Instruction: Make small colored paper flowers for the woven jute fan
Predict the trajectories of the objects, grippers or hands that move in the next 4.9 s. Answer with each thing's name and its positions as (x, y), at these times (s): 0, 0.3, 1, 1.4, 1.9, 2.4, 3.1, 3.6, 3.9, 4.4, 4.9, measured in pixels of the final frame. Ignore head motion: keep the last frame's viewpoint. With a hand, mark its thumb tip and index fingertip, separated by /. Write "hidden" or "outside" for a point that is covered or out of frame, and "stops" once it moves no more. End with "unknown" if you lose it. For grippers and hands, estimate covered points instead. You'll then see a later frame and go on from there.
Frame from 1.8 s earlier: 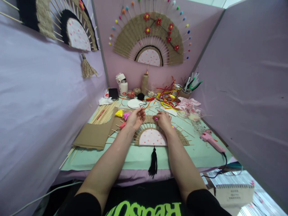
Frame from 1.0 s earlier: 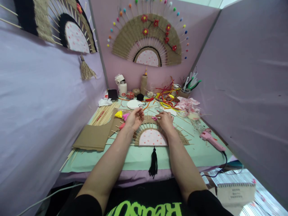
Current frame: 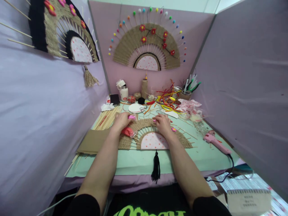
pink clay packet: (132, 117) (143, 118) (145, 120) (146, 120) (138, 119) (128, 118) stops
small pink clay piece: hidden hidden hidden hidden (152, 116) (149, 118) (142, 115) (145, 116) (146, 115) stops
left hand: (134, 119)/(134, 117) (143, 120)/(145, 117) (145, 122)/(147, 120) (144, 120)/(146, 120) (141, 117)/(140, 114) (149, 119)/(149, 117) (144, 110)/(143, 116) (147, 115)/(144, 115) (148, 116)/(146, 114) (148, 116)/(146, 114) (148, 117)/(149, 113)
right hand: (156, 119)/(151, 119) (150, 118)/(147, 117) (148, 121)/(147, 122) (149, 122)/(149, 123) (151, 117)/(150, 116) (151, 118)/(148, 116) (162, 113)/(159, 113) (162, 113)/(160, 112) (162, 113)/(159, 112) (158, 115)/(156, 114) (149, 119)/(148, 116)

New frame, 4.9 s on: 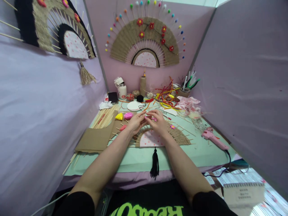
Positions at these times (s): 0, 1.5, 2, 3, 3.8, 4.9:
small pink clay piece: (146, 115) hidden (137, 118) (158, 111) (154, 118) (153, 118)
left hand: (146, 114)/(147, 111) (122, 107)/(136, 105) (124, 107)/(138, 106) (140, 113)/(144, 115) (143, 115)/(145, 117) (143, 115)/(144, 116)
right hand: (147, 117)/(146, 114) (134, 130)/(133, 119) (135, 127)/(135, 116) (160, 113)/(156, 112) (155, 117)/(154, 117) (154, 118)/(152, 117)

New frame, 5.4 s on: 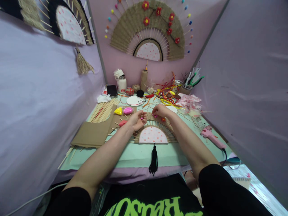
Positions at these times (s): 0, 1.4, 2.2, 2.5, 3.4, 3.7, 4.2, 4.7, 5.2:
left hand: (144, 111)/(145, 112) (138, 105)/(145, 109) (141, 108)/(143, 108) (142, 109)/(144, 109) (143, 109)/(145, 109) (143, 109)/(145, 109) (143, 109)/(145, 109) (143, 109)/(146, 110) (131, 101)/(133, 101)

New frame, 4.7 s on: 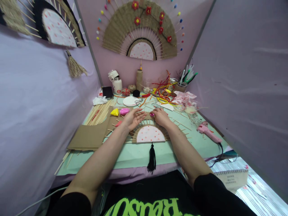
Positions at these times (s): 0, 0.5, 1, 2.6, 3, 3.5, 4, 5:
yellow clay packet: (115, 112) hidden hidden hidden (126, 101) (138, 108) (141, 110) (142, 113)
left hand: (139, 109)/(142, 110) (126, 102)/(129, 102) (124, 102)/(126, 102) unknown
right hand: (153, 115)/(150, 113) (155, 115)/(151, 113) (157, 115)/(153, 112) (158, 111)/(154, 106) (154, 104)/(149, 100) (146, 111)/(143, 110) (148, 110)/(143, 108) (147, 114)/(146, 114)

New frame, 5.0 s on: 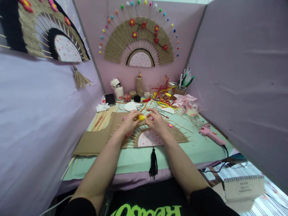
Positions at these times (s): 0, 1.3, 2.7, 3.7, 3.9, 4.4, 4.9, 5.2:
yellow clay packet: (142, 118) (117, 117) stops
left hand: (140, 119)/(143, 115) (142, 114)/(140, 112) (140, 112)/(137, 112) (142, 114)/(138, 107) (141, 114)/(138, 106) (139, 111)/(138, 109) (144, 117)/(141, 110) (143, 115)/(141, 111)
right hand: (147, 118)/(146, 119) (145, 117)/(143, 113) (154, 112)/(152, 111) (153, 113)/(150, 112) (153, 113)/(150, 112) (154, 112)/(152, 111) (151, 114)/(149, 113) (144, 117)/(144, 115)

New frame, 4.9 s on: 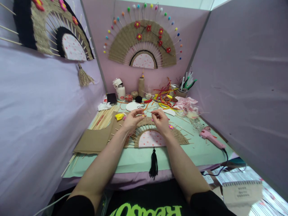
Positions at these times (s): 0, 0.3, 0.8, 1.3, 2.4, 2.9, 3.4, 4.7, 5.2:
left hand: (146, 117)/(143, 110) (145, 115)/(143, 111) (148, 119)/(146, 114) (142, 114)/(140, 110) (120, 118)/(120, 114) (120, 118)/(120, 115) (120, 117)/(121, 114) (129, 108)/(129, 107) (136, 110)/(134, 109)
right hand: (153, 114)/(151, 113) (146, 118)/(146, 116) (147, 120)/(146, 121) (151, 115)/(152, 116) (123, 113)/(125, 113) (123, 115)/(125, 114) (123, 114)/(124, 113) (138, 113)/(135, 112) (158, 112)/(155, 111)

